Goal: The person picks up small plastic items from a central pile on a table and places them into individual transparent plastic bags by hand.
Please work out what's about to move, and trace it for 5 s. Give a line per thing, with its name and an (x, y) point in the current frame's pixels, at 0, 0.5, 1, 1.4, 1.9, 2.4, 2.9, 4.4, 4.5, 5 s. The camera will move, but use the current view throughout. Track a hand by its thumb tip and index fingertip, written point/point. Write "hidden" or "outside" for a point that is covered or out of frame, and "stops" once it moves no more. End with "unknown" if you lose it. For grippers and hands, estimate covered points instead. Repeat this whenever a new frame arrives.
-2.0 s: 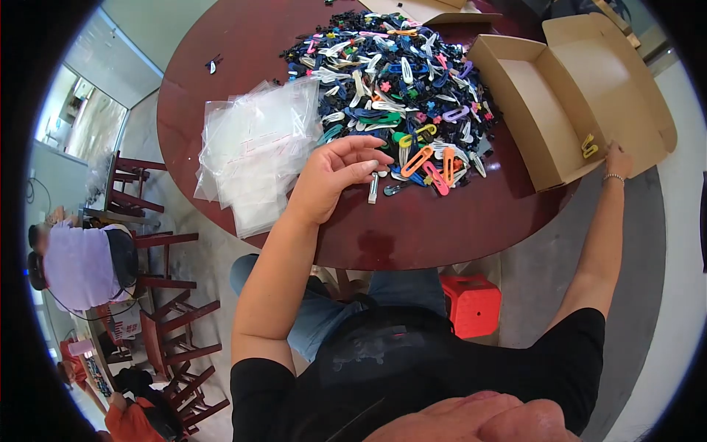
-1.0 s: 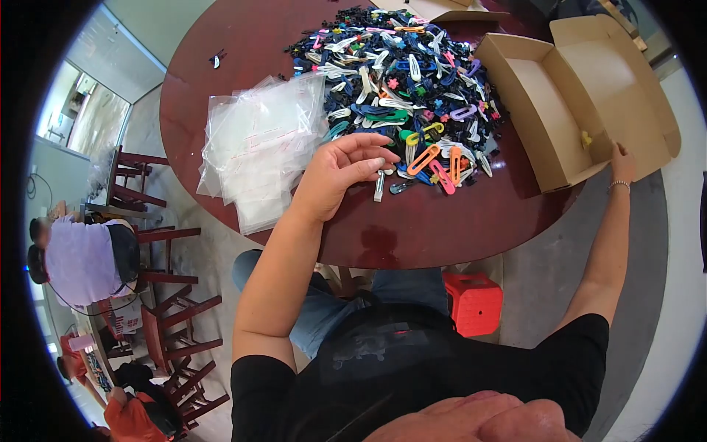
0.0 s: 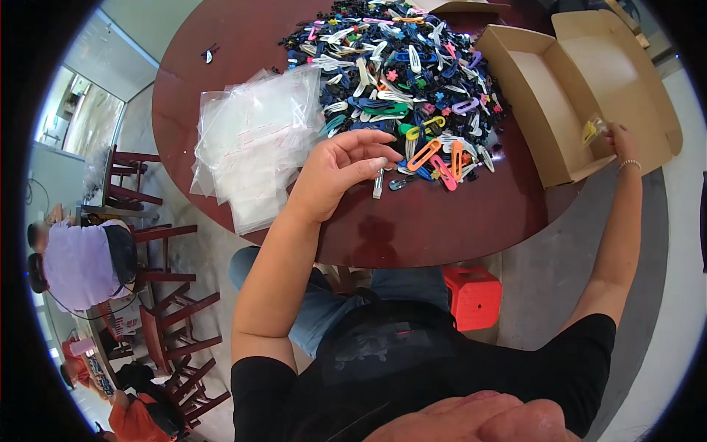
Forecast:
clear bag with yellow hair clips: (592, 130) (597, 140) (593, 141) (591, 140) (595, 140) (596, 142) (596, 143) stops
left hand: (381, 161)/(391, 138) (383, 163)/(392, 139) (380, 162)/(390, 138) (381, 161)/(390, 137) (380, 163)/(389, 138) (380, 163)/(390, 137) (379, 159)/(389, 136) (331, 170)/(320, 183) (330, 169)/(319, 182) (340, 175)/(329, 184)
right hand: (610, 121)/(607, 126) (622, 132)/(613, 121) (622, 136)/(619, 124) (605, 124)/(607, 117) (605, 132)/(614, 132) (614, 135)/(619, 131) (613, 133)/(621, 130) (264, 135)/(267, 124) (261, 140)/(257, 125) (280, 149)/(248, 141)

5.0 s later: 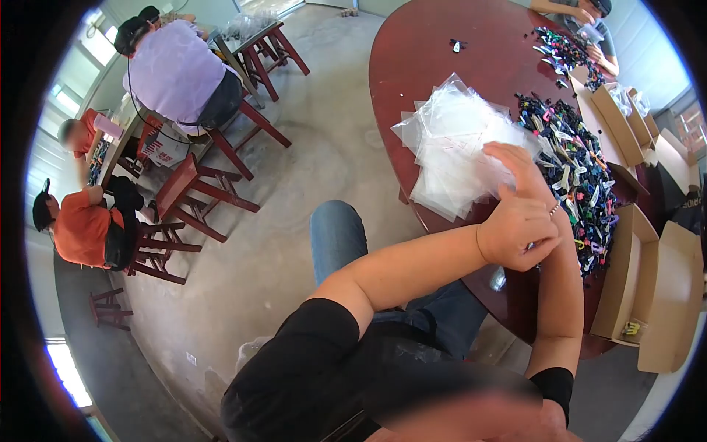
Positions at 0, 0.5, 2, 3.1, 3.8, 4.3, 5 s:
small clear plastic bag: (497, 141) (514, 154) (564, 200) (561, 201) (561, 197) stops
left hand: (552, 237)/(549, 238) (554, 247)/(554, 246) (544, 184)/(545, 184) (546, 188)/(548, 182) (541, 182)/(545, 175) (540, 180)/(537, 165) (544, 185)/(550, 179)
right hand: (499, 177)/(489, 151) (532, 180)/(528, 172) (586, 205)/(589, 194) (585, 206)/(577, 200) (583, 207)/(574, 200) (579, 211)/(580, 210) (582, 204)/(568, 189)

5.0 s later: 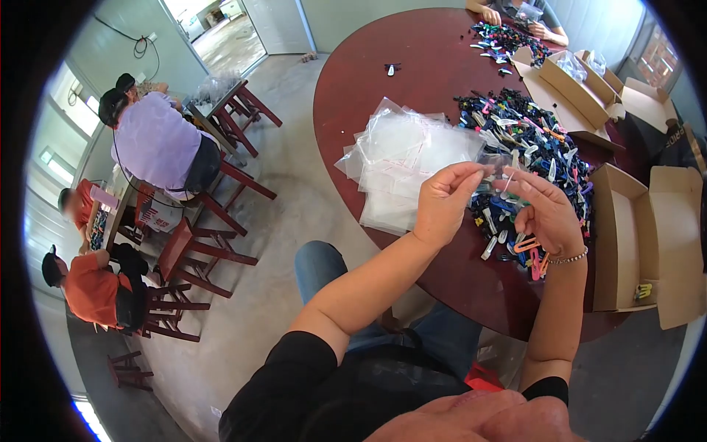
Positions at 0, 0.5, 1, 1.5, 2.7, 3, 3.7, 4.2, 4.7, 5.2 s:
small clear plastic bag: (497, 177) (498, 189) (508, 224) (507, 223) (526, 204) (524, 189) (519, 184) (524, 190) stops
small black hair clips: hidden hidden hidden hidden hidden hidden hidden hidden (579, 246) (582, 227)
left hand: (476, 176)/(482, 167) (471, 179)/(485, 170) (502, 242)/(517, 190) (500, 233)/(516, 199) (523, 206)/(536, 181) (526, 194)/(532, 169) (511, 193)/(510, 168) (514, 201)/(518, 176) (516, 203)/(521, 181) (515, 204)/(518, 183)
right hand: (525, 181)/(508, 171) (548, 197)/(520, 190) (520, 252)/(509, 240) (501, 253)/(499, 230) (522, 233)/(527, 220) (527, 222)/(532, 203) (560, 199)/(565, 177) (589, 237)/(587, 227) (572, 248)/(584, 233) (580, 227)/(581, 228)

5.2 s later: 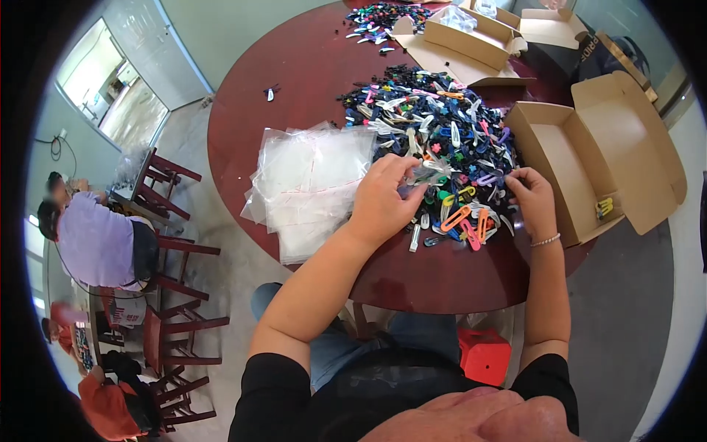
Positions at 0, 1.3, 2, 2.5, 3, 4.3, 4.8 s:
small black hair clips: (509, 178) (496, 173) (464, 165) hidden hidden hidden hidden
white snap hair clip: hidden hidden hidden hidden (513, 184) (459, 185) (431, 165)
left hand: (421, 187)/(416, 166) (422, 190)/(422, 162) (426, 194)/(422, 161) (424, 192)/(420, 161) (421, 187)/(415, 159) (425, 194)/(423, 164) (421, 186)/(407, 150)
right hand: (506, 178)/(508, 179) (499, 142)/(490, 144) (485, 138)/(471, 139) (506, 138)/(491, 136) (524, 192)/(523, 183) (477, 191)/(479, 187) (463, 155)/(463, 151)

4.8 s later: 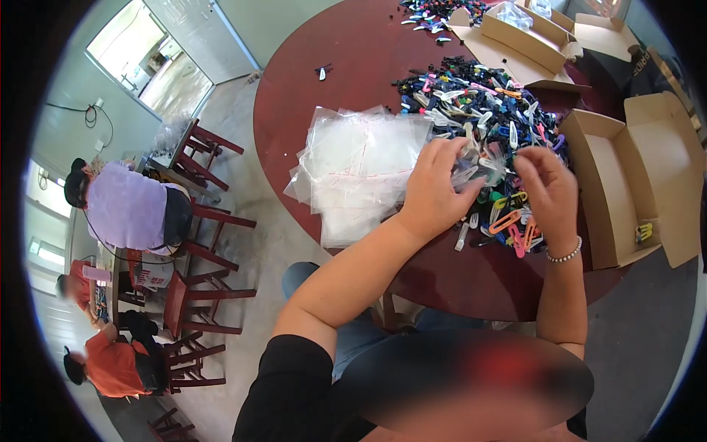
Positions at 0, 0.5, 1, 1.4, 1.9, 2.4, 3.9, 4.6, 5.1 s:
small clear plastic bag: (481, 165) (493, 160) (505, 157) (505, 158) (487, 161) (497, 165) (646, 229) (643, 219) (641, 214)
small black hair clips: hidden hidden hidden hidden hidden hidden hidden (633, 228) (635, 205)
white snap hair clip: (489, 165) hidden hidden hidden hidden hidden (636, 234) (639, 231) (641, 210)
left hand: (476, 185)/(467, 145) (489, 197)/(478, 135) (482, 185)/(483, 178) (485, 188)/(487, 174) (484, 187)/(489, 178) (477, 191)/(487, 178) (477, 185)/(486, 184) stops
right hand: (523, 159)/(523, 154) (501, 175)/(499, 161) (503, 179)/(499, 178) (515, 170)/(505, 166) (500, 179)/(494, 171) (510, 174)/(506, 168) (662, 231)/(663, 244) (663, 215)/(660, 207) (662, 196)/(658, 195)

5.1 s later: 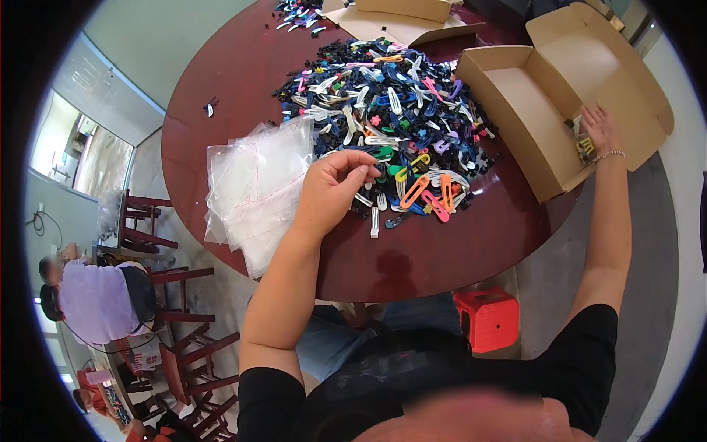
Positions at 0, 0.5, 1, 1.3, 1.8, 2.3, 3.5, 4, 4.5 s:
small clear plastic bag: hidden hidden hidden hidden hidden hidden (296, 115) (323, 138) (342, 120)
left hand: (365, 166)/(375, 160) (364, 166)/(374, 163) (363, 165)/(373, 162) (363, 168)/(371, 161) (361, 168)/(368, 161) (351, 165)/(355, 160) (278, 134)/(272, 132) (310, 168)/(291, 135) outside
right hand: (596, 105)/(591, 104) (590, 114)/(592, 114) (587, 108)/(587, 114) (596, 99)/(597, 95) (366, 404)/(332, 392) (335, 187)/(316, 180) (316, 85)/(319, 92) (370, 116)/(364, 126) (379, 104)/(371, 110)

